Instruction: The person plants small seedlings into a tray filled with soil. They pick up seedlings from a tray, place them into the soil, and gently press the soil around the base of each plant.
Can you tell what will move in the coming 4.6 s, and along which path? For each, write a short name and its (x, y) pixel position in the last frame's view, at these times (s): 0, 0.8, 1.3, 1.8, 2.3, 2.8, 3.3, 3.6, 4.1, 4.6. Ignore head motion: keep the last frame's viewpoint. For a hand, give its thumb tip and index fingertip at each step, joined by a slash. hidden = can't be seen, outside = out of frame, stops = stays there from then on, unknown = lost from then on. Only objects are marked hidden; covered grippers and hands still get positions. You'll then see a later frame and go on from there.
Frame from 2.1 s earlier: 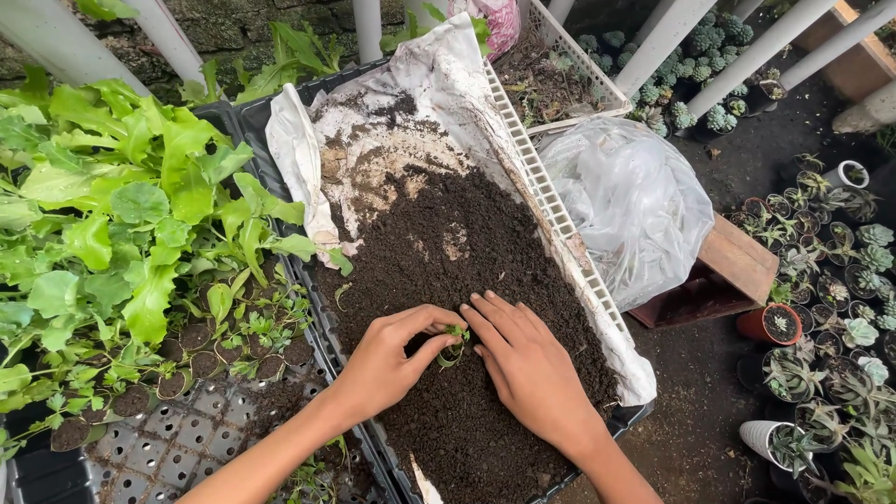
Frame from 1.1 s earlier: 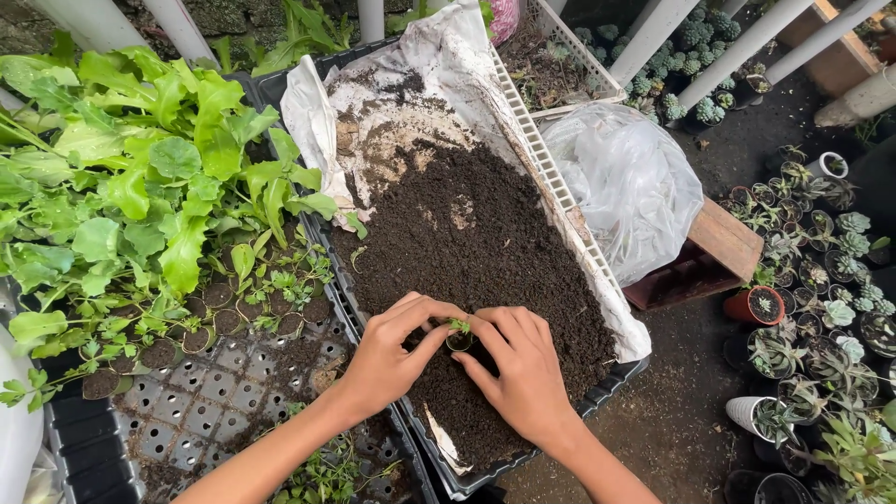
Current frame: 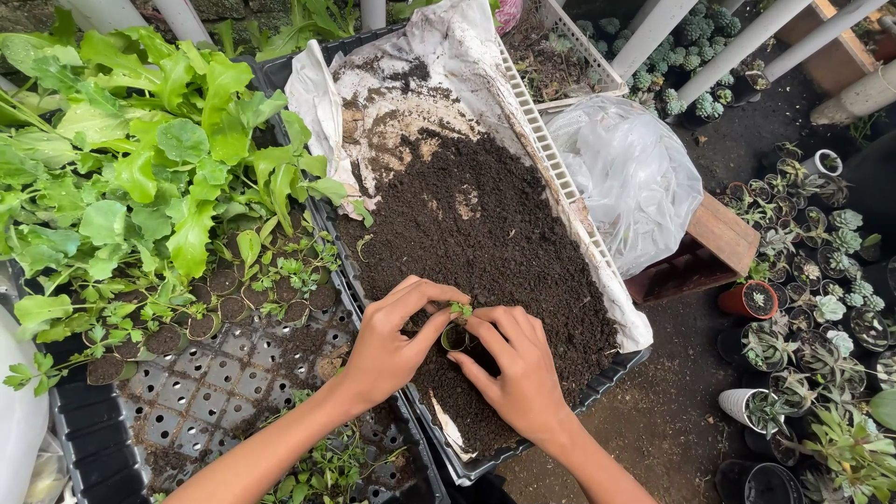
small seedling in a rolled leaf pot: (458, 329) (462, 329) (478, 321) (458, 326) (464, 324) (462, 324) (461, 326) stops
right hand: (450, 355)/(463, 326) (456, 353)/(467, 323) (477, 344)/(482, 311) (453, 354)/(455, 318) (471, 353)/(474, 300) (479, 343)/(476, 304) (483, 334)/(476, 314) (475, 345)/(474, 318) (470, 350)/(465, 315) (475, 357)/(466, 330)

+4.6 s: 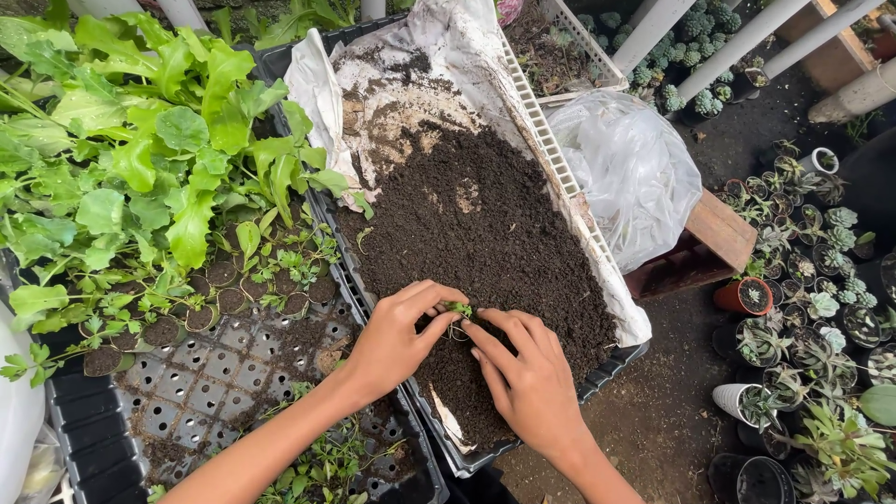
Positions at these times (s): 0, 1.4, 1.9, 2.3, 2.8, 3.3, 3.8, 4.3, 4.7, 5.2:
left hand: (455, 316)/(467, 302) (456, 316)/(466, 301) (456, 315)/(466, 300) (453, 314)/(465, 302) (455, 314)/(465, 302) (453, 313)/(463, 298) (453, 314)/(464, 299) (451, 312)/(462, 297) (451, 310)/(463, 294) (448, 314)/(465, 283)
right hand: (477, 351)/(468, 324) (479, 343)/(476, 307) (475, 334)/(473, 307) (473, 349)/(469, 307) (471, 355)/(462, 317) stops

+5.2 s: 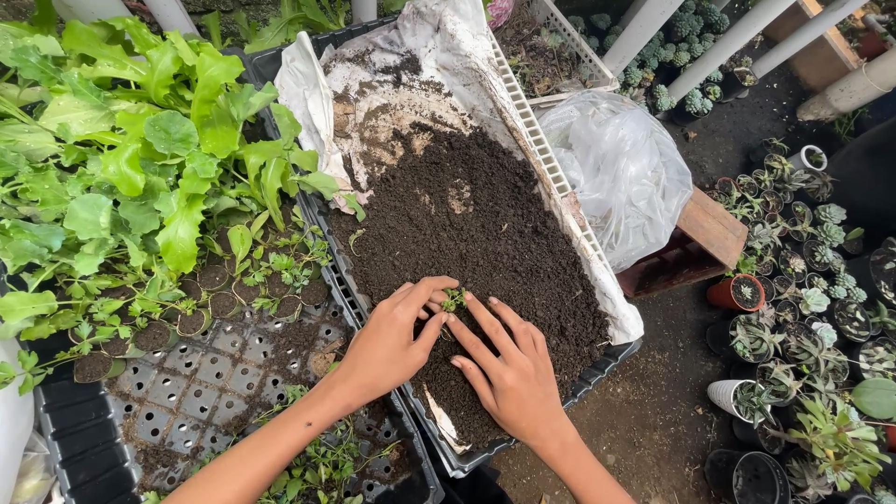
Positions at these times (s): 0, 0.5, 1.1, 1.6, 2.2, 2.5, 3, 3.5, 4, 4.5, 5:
right hand: (455, 359)/(449, 318) (466, 349)/(472, 304) (464, 336)/(460, 310) (451, 357)/(449, 315) (456, 358)/(445, 321) (466, 356)/(448, 321) (475, 356)/(457, 318) (469, 355)/(445, 324) (484, 359)/(448, 330) (495, 369)/(444, 336) (497, 352)/(457, 319)

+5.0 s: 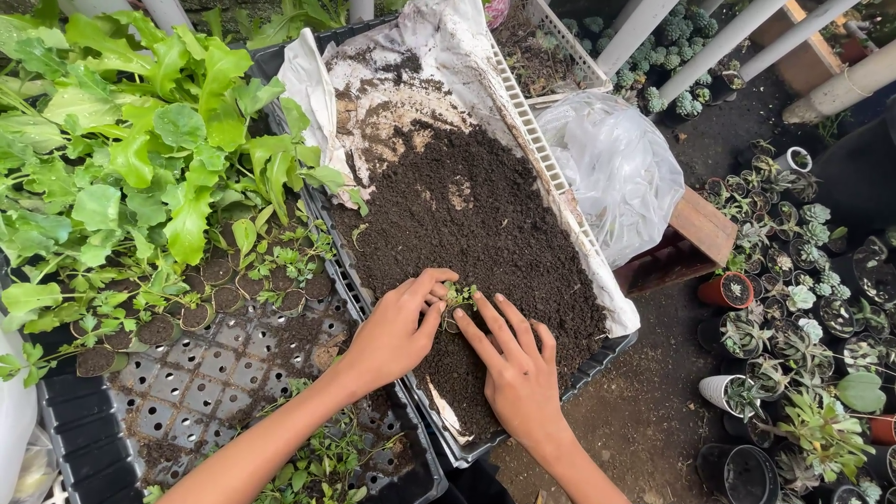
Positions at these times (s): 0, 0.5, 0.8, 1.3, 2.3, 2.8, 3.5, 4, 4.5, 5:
small seedling in a rolled leaf pot: (455, 309) (455, 306) (455, 311) (458, 310) (459, 307) (461, 307) (455, 303) (436, 305) (295, 315) (255, 306)
left hand: (441, 301)/(457, 278) (441, 302)/(459, 280) (444, 305)/(459, 282) (456, 313)/(464, 280) (447, 305)/(462, 278) (456, 310)/(464, 275) (447, 302)/(461, 268) (425, 318)/(435, 268) (269, 337)/(262, 287) (219, 318)/(214, 276)
right hand: (499, 345)/(460, 312) (474, 347)/(456, 314) (470, 338)/(476, 300) (477, 319)/(479, 307) (467, 346)/(461, 313) (455, 338)/(469, 311) (447, 338)/(459, 304) (428, 345)/(437, 311) (282, 360)/(275, 333) (235, 340)/(231, 318)

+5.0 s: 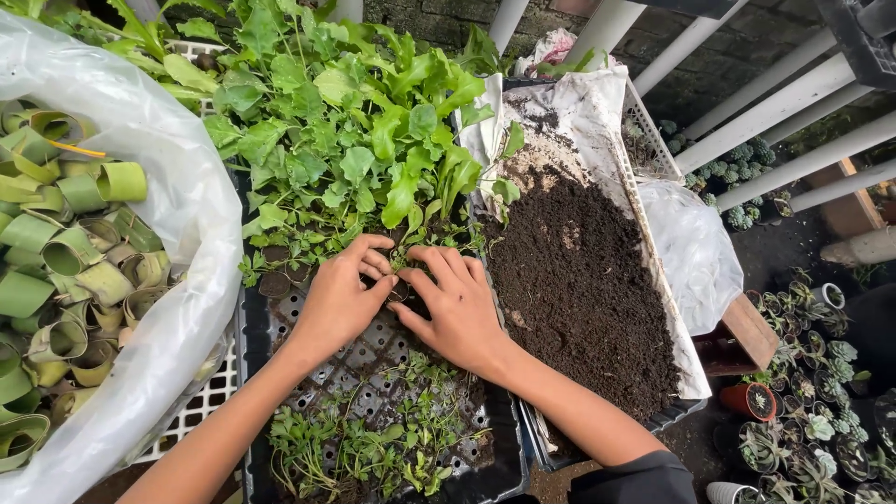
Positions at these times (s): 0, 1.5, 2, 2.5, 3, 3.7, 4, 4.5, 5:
green rolled leaf ring: hidden hidden hidden hidden hidden (20, 288) (110, 267) (399, 295) (503, 328)
left hand: (390, 280)/(390, 245) (385, 317)/(393, 272) (390, 320)/(399, 282) (328, 325)/(339, 282) (31, 312)/outside (6, 304)/outside (74, 275)/(59, 213) (374, 275)/(385, 239) (496, 306)/(500, 290)
right hand: (398, 302)/(405, 282) (419, 333)/(420, 297) (418, 341)/(420, 293) (388, 343)/(375, 300) (205, 308)/(174, 289) (60, 280)/outside (141, 270)/(103, 236) (439, 299)/(422, 276) (524, 336)/(515, 327)

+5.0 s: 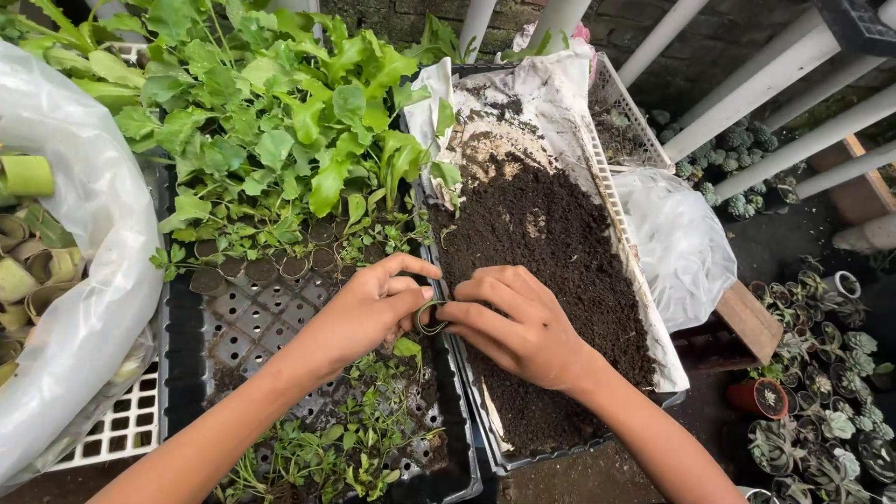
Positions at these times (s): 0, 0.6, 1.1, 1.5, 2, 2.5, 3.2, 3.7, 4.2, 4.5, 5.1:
green rolled leaf ring: (431, 316) (476, 330) (488, 330) (480, 328) (480, 328) (475, 327) (497, 313) stops
left hand: (424, 293)/(436, 278) (471, 331)/(464, 328) (486, 321)/(475, 335) (480, 316)/(471, 332) (483, 319)/(469, 333) (481, 321)/(465, 334) (495, 316)/(487, 326) (494, 313)/(485, 318) (486, 307)/(485, 310) (466, 309)/(478, 307) (343, 375)/(356, 367)
right hand: (448, 324)/(440, 314) (485, 344)/(483, 317) (493, 340)/(494, 311) (493, 334)/(491, 314) (486, 339)/(492, 316) (482, 336)/(487, 319) (515, 323)/(507, 317) (515, 320)/(513, 320) (510, 314)/(506, 303) (509, 318)/(504, 303) (381, 386)/(367, 373)

